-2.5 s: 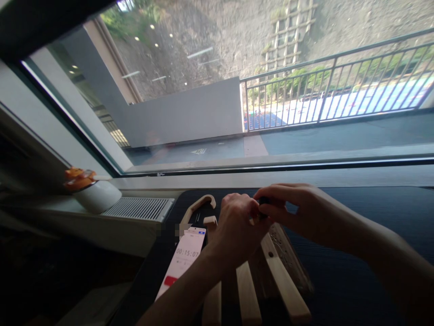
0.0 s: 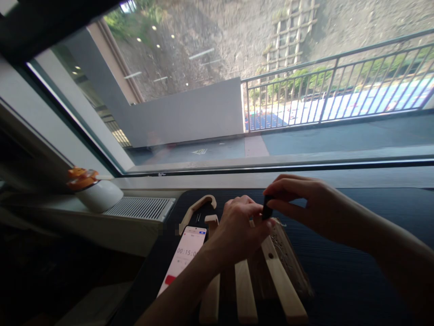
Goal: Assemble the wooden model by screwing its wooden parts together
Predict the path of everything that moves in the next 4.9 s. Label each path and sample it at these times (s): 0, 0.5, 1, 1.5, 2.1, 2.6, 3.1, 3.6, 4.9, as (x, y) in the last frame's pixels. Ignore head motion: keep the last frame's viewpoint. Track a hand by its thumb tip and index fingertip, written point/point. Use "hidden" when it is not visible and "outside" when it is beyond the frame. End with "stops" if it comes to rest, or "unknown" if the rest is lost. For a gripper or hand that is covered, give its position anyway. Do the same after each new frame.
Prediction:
right hand: (270, 205)/(267, 203) (272, 207)/(257, 206) (263, 208)/(266, 207) (266, 209)/(263, 208) (271, 209)/(255, 205) (265, 207)/(263, 206) (265, 212)/(265, 209) (264, 208)/(259, 209) (269, 208)/(256, 207)

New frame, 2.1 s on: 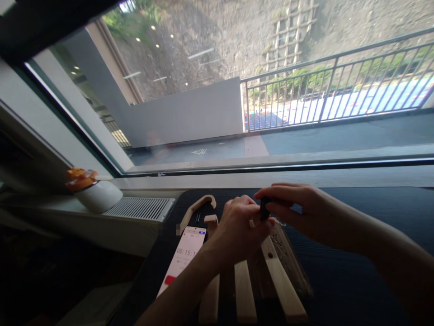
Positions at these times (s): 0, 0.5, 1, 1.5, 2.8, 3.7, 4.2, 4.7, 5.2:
right hand: (270, 208)/(254, 205) (264, 207)/(262, 206) (264, 211)/(264, 209) (263, 207)/(258, 208) (268, 208)/(255, 207) (270, 208)/(257, 206) (263, 211)/(271, 210) (268, 208)/(260, 206) (265, 208)/(255, 206)

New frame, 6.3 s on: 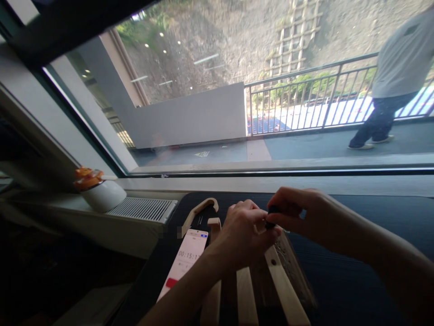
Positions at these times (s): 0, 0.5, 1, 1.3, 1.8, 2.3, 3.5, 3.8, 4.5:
right hand: (269, 218)/(272, 217) (271, 215)/(264, 213) (272, 214)/(258, 212) (267, 216)/(270, 215) (268, 215)/(260, 215) (268, 214)/(259, 211) (267, 217)/(272, 216) (273, 213)/(263, 212) (266, 216)/(269, 215)

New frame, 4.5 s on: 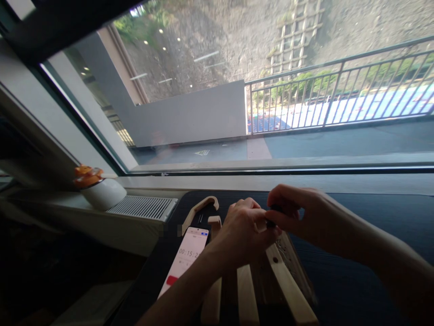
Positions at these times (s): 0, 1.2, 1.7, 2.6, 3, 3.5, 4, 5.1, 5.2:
left hand: (279, 230)/(278, 230) (278, 228)/(274, 232) (277, 228)/(274, 234) (277, 228)/(273, 232) (280, 230)/(279, 229) (278, 228)/(274, 230) (276, 227)/(272, 232) (277, 227)/(267, 224) (277, 228)/(270, 223)
right hand: (268, 215)/(270, 213) (272, 211)/(269, 209) (277, 215)/(261, 211) (275, 214)/(262, 212) (270, 216)/(271, 214) (271, 213)/(265, 210) (275, 213)/(261, 211) (274, 214)/(263, 212) (272, 213)/(266, 211)

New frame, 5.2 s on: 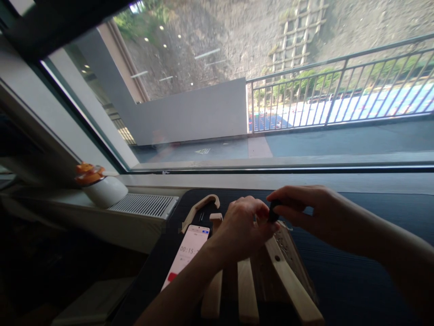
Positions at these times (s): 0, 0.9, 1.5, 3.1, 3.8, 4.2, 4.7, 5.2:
small black screwdriver: (274, 213) (272, 218) (270, 218) (269, 229) (266, 224) (271, 218) stops
wooden board with three hooks: (256, 269) (253, 263) (248, 265) (243, 271) (242, 274) (245, 267) stops
left hand: (279, 227)/(271, 221) (276, 278)/(278, 291) (264, 222)/(266, 212) (263, 234)/(275, 218) (270, 244)/(278, 226) (278, 237)/(278, 227) (279, 237)/(281, 232) (279, 238)/(281, 234)
right hand: (275, 212)/(267, 210) (268, 211)/(271, 210) (276, 214)/(257, 207) (280, 222)/(274, 233) (263, 212)/(267, 221) (263, 213)/(266, 215) (271, 215)/(259, 213) (264, 219)/(269, 216)

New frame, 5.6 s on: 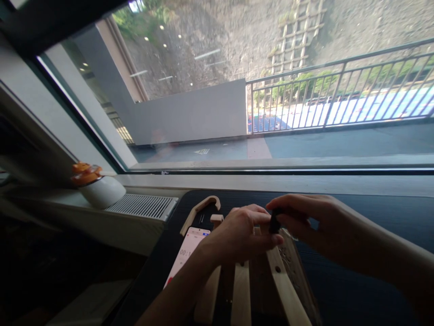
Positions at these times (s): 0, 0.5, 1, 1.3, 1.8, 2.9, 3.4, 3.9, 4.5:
small black screwdriver: (275, 223) (276, 223) (278, 223) (277, 222) (277, 224) (279, 228) (303, 245) outside hidden
wooden board with three hooks: (250, 274) (250, 274) (250, 274) (251, 274) (250, 275) (247, 272) (251, 269) (281, 311) outside
left hand: (283, 242)/(285, 237) (283, 244)/(288, 239) (285, 244)/(287, 239) (284, 241)/(289, 242) (282, 241)/(287, 239) (238, 207)/(238, 200) (233, 236)/(224, 232) (246, 247)/(239, 230) (260, 301)/(249, 256)
right hand: (281, 217)/(267, 216) (272, 221)/(272, 216) (277, 219)/(274, 220) (274, 221)/(273, 218) (274, 222)/(276, 220) (277, 229)/(276, 232) (297, 246)/(291, 245) outside/(354, 323) unknown

